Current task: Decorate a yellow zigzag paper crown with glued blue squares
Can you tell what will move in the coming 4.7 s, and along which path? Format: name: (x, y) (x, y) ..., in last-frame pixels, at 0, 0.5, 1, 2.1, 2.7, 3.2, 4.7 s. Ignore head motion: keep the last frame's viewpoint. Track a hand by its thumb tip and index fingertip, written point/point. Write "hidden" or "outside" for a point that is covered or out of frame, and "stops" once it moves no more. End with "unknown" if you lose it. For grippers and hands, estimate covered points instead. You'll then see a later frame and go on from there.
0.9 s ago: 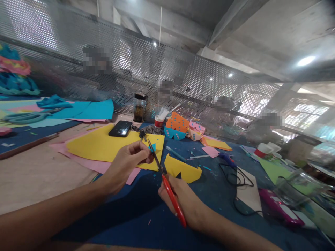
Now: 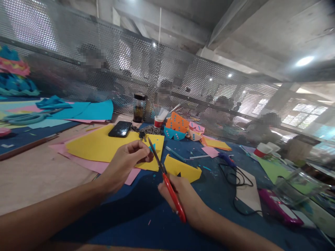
scissors with red and yellow handles: (166, 179) (174, 184) (173, 199) stops
left hand: (153, 150)/(147, 156) (146, 138)/(143, 144) (163, 164)/(158, 169) (167, 174)/(162, 169) (167, 170)/(161, 170) (164, 175)/(158, 172) (166, 170)/(159, 172)
right hand: (162, 189)/(168, 197) (174, 193)/(179, 187) (166, 167)/(165, 164) (167, 165)/(167, 168) (164, 166)/(166, 169) (162, 170)/(163, 170) (162, 167)/(164, 168)

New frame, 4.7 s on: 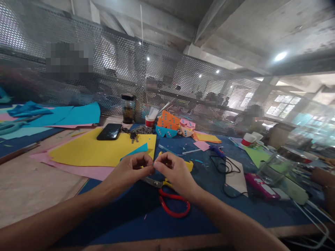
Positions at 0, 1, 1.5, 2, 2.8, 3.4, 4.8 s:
scissors with red and yellow handles: (164, 192) (164, 192) (164, 192) (164, 192) (164, 192) (164, 192) (178, 187)
small folded blue paper piece: (153, 165) (153, 162) (153, 165) (156, 162) (153, 162) (153, 164) (139, 158)
left hand: (158, 166)/(151, 170) (157, 166)/(151, 167) (158, 170)/(151, 169) (158, 167)/(154, 167) (155, 165)/(150, 169) (155, 166)/(150, 169) (143, 160)/(138, 160)
right hand: (154, 164)/(156, 165) (154, 161)/(156, 163) (153, 165)/(156, 164) (156, 160)/(159, 163) (153, 164)/(152, 158) (153, 165)/(151, 163) (180, 194)/(182, 184)

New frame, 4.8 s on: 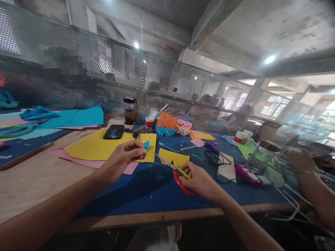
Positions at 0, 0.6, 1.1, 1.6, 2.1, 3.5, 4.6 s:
scissors with red and yellow handles: (177, 173) (168, 152) (162, 158) (161, 160) stops
small folded blue paper piece: (145, 149) (151, 138) (148, 139) stops
left hand: (148, 151)/(144, 152) (152, 138)/(148, 140) (150, 140)/(145, 142) (150, 142)/(145, 144) stops
right hand: (178, 179)/(180, 173) (161, 163)/(165, 164) (159, 169)/(161, 169) (161, 171)/(164, 169) stops

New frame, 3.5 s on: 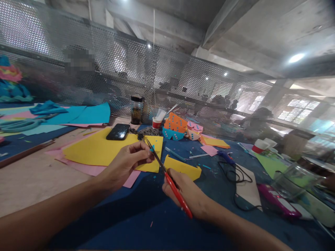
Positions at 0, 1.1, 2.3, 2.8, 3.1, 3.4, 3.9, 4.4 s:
scissors with red and yellow handles: (167, 176) (167, 175) (193, 151) (190, 151) (190, 152) (191, 153) (194, 155) (194, 155)
small folded blue paper piece: (152, 149) (152, 149) (158, 165) (160, 167) (160, 167) (162, 169) (163, 175) (161, 174)
left hand: (156, 153)/(149, 155) (156, 153)/(148, 154) (160, 167)/(156, 169) (162, 169)/(158, 171) (163, 169)/(158, 171) (164, 170)/(160, 173) (166, 177)/(161, 180) (164, 175)/(159, 178)
right hand: (167, 189)/(171, 188) (167, 187)/(170, 190) (193, 153)/(195, 150) (192, 154)/(191, 151) (193, 151)/(191, 148) (175, 158)/(172, 156) (166, 175)/(162, 172) (163, 178)/(163, 177)

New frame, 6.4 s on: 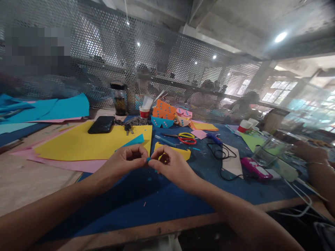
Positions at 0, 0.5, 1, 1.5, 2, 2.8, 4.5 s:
right hand: (146, 163)/(152, 160) (147, 164)/(152, 162) (148, 163)/(151, 161) (152, 158)/(153, 159) (154, 156)/(155, 158) (154, 159)/(151, 159) (153, 155)/(156, 158)

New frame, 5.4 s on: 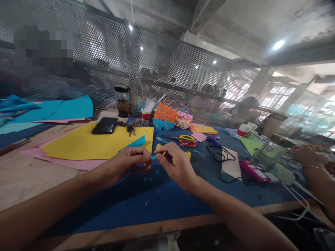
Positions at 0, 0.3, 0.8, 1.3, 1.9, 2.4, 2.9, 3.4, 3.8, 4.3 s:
scissors with red and yellow handles: (182, 140) (182, 140) (182, 140) (181, 139) (185, 140) (201, 122) (173, 156) (157, 167) (157, 173) (159, 171)
small folded blue paper piece: (153, 158) (153, 159) (153, 158) (152, 156) (150, 154) (147, 149) (145, 144) (136, 138) (135, 140) (135, 140)
left hand: (152, 159)/(148, 163) (154, 160)/(151, 163) (154, 159)/(151, 162) (152, 155)/(148, 160) (151, 153)/(146, 158) (149, 147)/(144, 153) (145, 144)/(141, 149) (139, 141)/(133, 142) (139, 145)/(137, 149) (140, 146)/(139, 148)
right hand: (156, 156)/(155, 156) (154, 157)/(158, 159) (155, 156)/(158, 159) (182, 138)/(183, 136) (184, 141)/(185, 138) (202, 122)/(195, 129) (166, 158)/(169, 167) (149, 176)/(160, 183) (144, 183)/(160, 183) (147, 178)/(163, 182)

